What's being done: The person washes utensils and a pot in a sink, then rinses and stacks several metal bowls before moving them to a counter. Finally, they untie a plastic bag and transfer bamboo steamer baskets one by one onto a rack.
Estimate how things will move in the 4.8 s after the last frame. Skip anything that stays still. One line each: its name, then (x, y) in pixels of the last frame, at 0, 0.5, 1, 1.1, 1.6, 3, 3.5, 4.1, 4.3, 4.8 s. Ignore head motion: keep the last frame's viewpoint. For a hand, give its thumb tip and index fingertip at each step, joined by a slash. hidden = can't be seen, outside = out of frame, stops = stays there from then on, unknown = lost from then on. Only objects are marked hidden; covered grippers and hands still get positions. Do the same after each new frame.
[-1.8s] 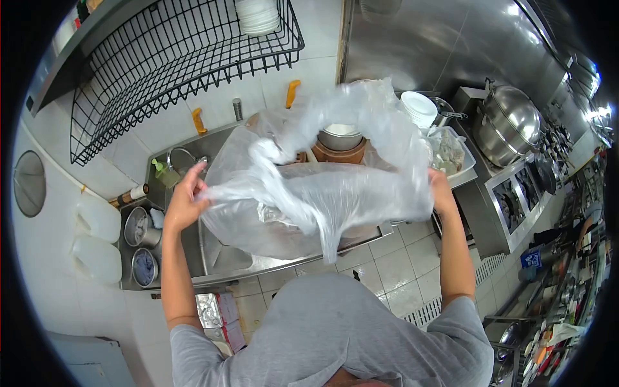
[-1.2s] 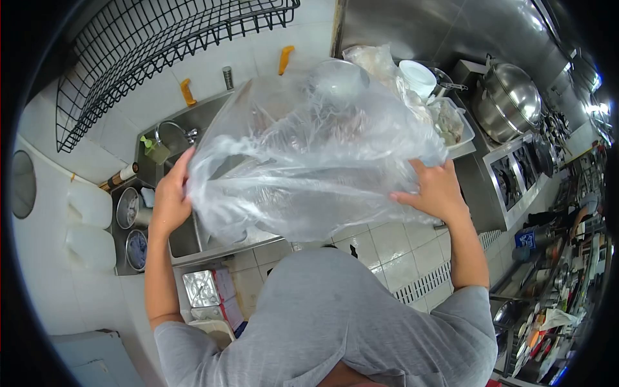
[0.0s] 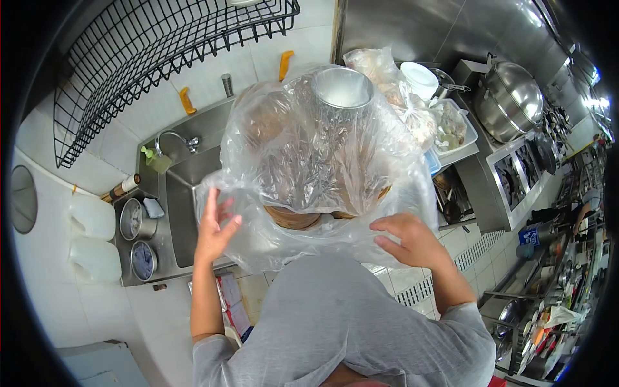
large clear plastic bag: (319, 169) (307, 144) (316, 165) (315, 157) (315, 155) (300, 173) (317, 164) stops
small metal bowl: (342, 92) (342, 92) (342, 92) (342, 92) (347, 87) hidden hidden (257, 5) stops
dark brown bamboo steamer stack: (293, 198) (293, 198) (293, 198) (293, 198) (293, 198) (293, 198) (292, 188) (292, 196) (263, 191) (66, 83)
left hand: (241, 220)/(212, 186) (219, 126)/(198, 95) (243, 135)/(237, 126) (242, 125)/(236, 106) (334, 103)/(345, 86) (258, 212)/(248, 185) (245, 194)/(254, 165) (260, 221)/(259, 170) (203, 245)/(212, 161) (43, 125)/(62, 86)
right hand: (376, 247)/(376, 236) (383, 73)/(381, 47) (365, 104)/(360, 98) (369, 93)/(367, 88) (396, 121)/(394, 111) (342, 243)/(341, 224) (285, 234)/(315, 203) (284, 237)/(314, 210) (277, 229)/(306, 194) (111, 95)/(84, 30)

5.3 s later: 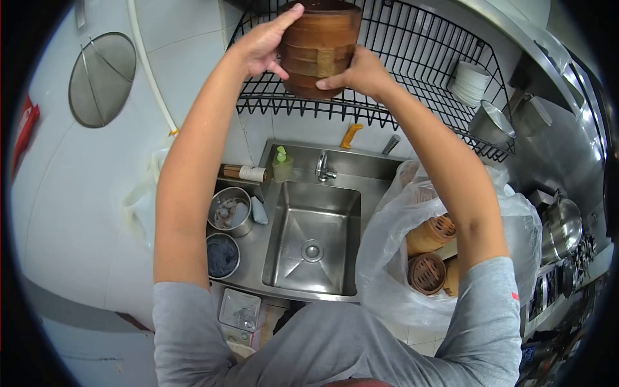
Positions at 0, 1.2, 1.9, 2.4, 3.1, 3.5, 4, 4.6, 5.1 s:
large clear plastic bag: (435, 247) (435, 247) (435, 247) (435, 247) (435, 247) (428, 269) (433, 251) stops
dark brown bamboo steamer stack: (319, 48) (280, 39) (292, 24) (281, 37) (272, 34) stops
brown and tan bamboo steamer stack: (427, 273) (427, 273) (427, 273) (427, 273) (427, 273) (427, 273) (426, 275) (425, 285) (463, 275)
left hand: (303, 7)/(299, 26) (268, 16)/(263, 1) (266, 27)/(272, 11) (273, 11)/(270, 2) (440, 288)/(454, 259) (404, 285)/(395, 263) (422, 259)/(414, 260) (423, 279)/(420, 263) (452, 292)/(437, 238)
right hand: (322, 86)/(333, 52) (431, 287)/(439, 275) (438, 303)/(443, 295) (435, 301)/(440, 292) (424, 307)/(435, 300) (402, 320)/(414, 310) (416, 301)/(445, 284) (415, 298)/(444, 285) (443, 296)/(472, 272)

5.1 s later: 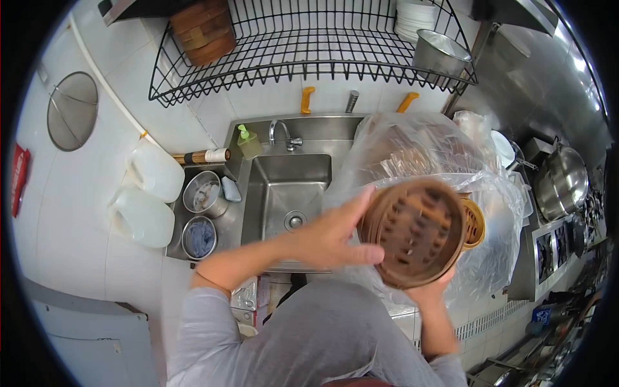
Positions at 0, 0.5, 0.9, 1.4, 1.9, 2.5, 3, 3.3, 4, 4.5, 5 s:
brown and tan bamboo steamer stack: (413, 232) (308, 15) (252, 23) (269, 23) (261, 27) stops
tan bamboo steamer basket: hidden (382, 239) (382, 239) (389, 238) (394, 240) (391, 240) (391, 241) (391, 241) (403, 146) outside outside
yellow bamboo steamer basket: (471, 223) (471, 223) (471, 223) (471, 223) (471, 223) (465, 222) (471, 227) (472, 245) (495, 229) (456, 143) (353, 161)
left hand: (380, 254)/(372, 188) outside/(285, 15) (248, 26)/outside (264, 26)/outside (292, 16)/outside (378, 258)/(379, 255) (376, 251)/(377, 250) (375, 250)/(374, 248) (349, 158)/(382, 139) outside (286, 150)/(327, 114)
right hand: (391, 259)/(426, 228) (303, 52)/(325, 25) (270, 23)/(284, 16) (376, 262)/(381, 254) (383, 256)/(386, 254) (456, 246)/(464, 238) (466, 253)/(475, 247) (467, 270)/(477, 264) (491, 264)/(503, 256) (458, 191)/(471, 175) (371, 214)/(379, 193)

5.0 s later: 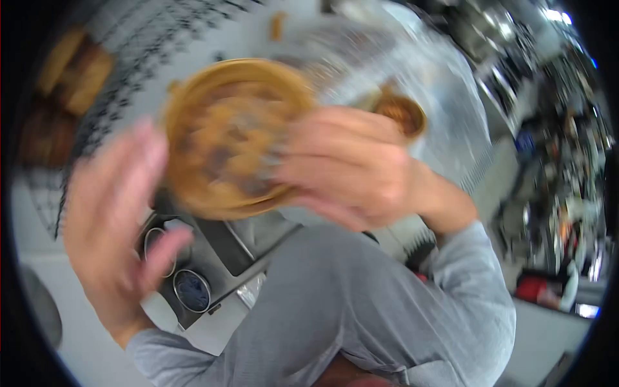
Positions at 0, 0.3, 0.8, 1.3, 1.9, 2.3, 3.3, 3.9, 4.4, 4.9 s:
large clear plastic bag: (397, 87) (397, 87) (397, 87) (397, 87) (397, 87) (397, 87) (360, 117) (348, 115) stops
yellow bamboo steamer basket: (240, 138) (175, 129) hidden hidden hidden hidden hidden hidden hidden hidden
tan bamboo steamer basket: (399, 117) (399, 117) (398, 118) (386, 115) hidden hidden hidden hidden hidden hidden
tall tan bamboo steamer stack: (324, 125) (324, 125) (324, 125) (324, 125) (324, 125) (324, 125) (324, 125) (323, 120) (357, 153) hidden
right hand: (302, 191)/(291, 166) (303, 127)/(303, 101) (402, 147)/(405, 134) (422, 171)/(434, 142) unknown

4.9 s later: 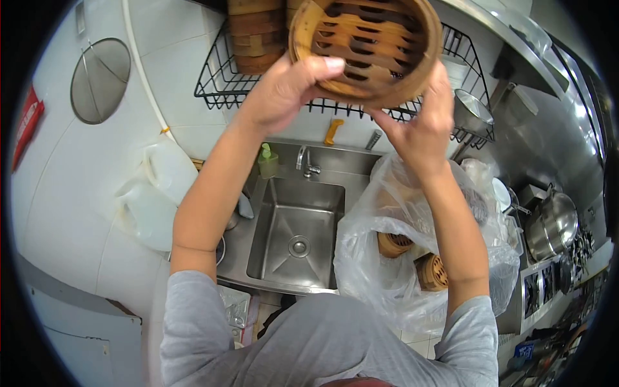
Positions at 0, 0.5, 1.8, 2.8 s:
tall tan bamboo steamer stack: (366, 48) (244, 51) (230, 55) (230, 55)
tan and brown bamboo steamer stack: (394, 243) (394, 243) (390, 247) (347, 52)
left hand: (336, 61)/(354, 56) (214, 13)/(224, 44) (375, 230)/(373, 231) (329, 20)/(316, 50)
right hand: (376, 107)/(431, 59) (248, 85)/(273, 55) (390, 255)/(409, 244) (360, 83)/(381, 58)

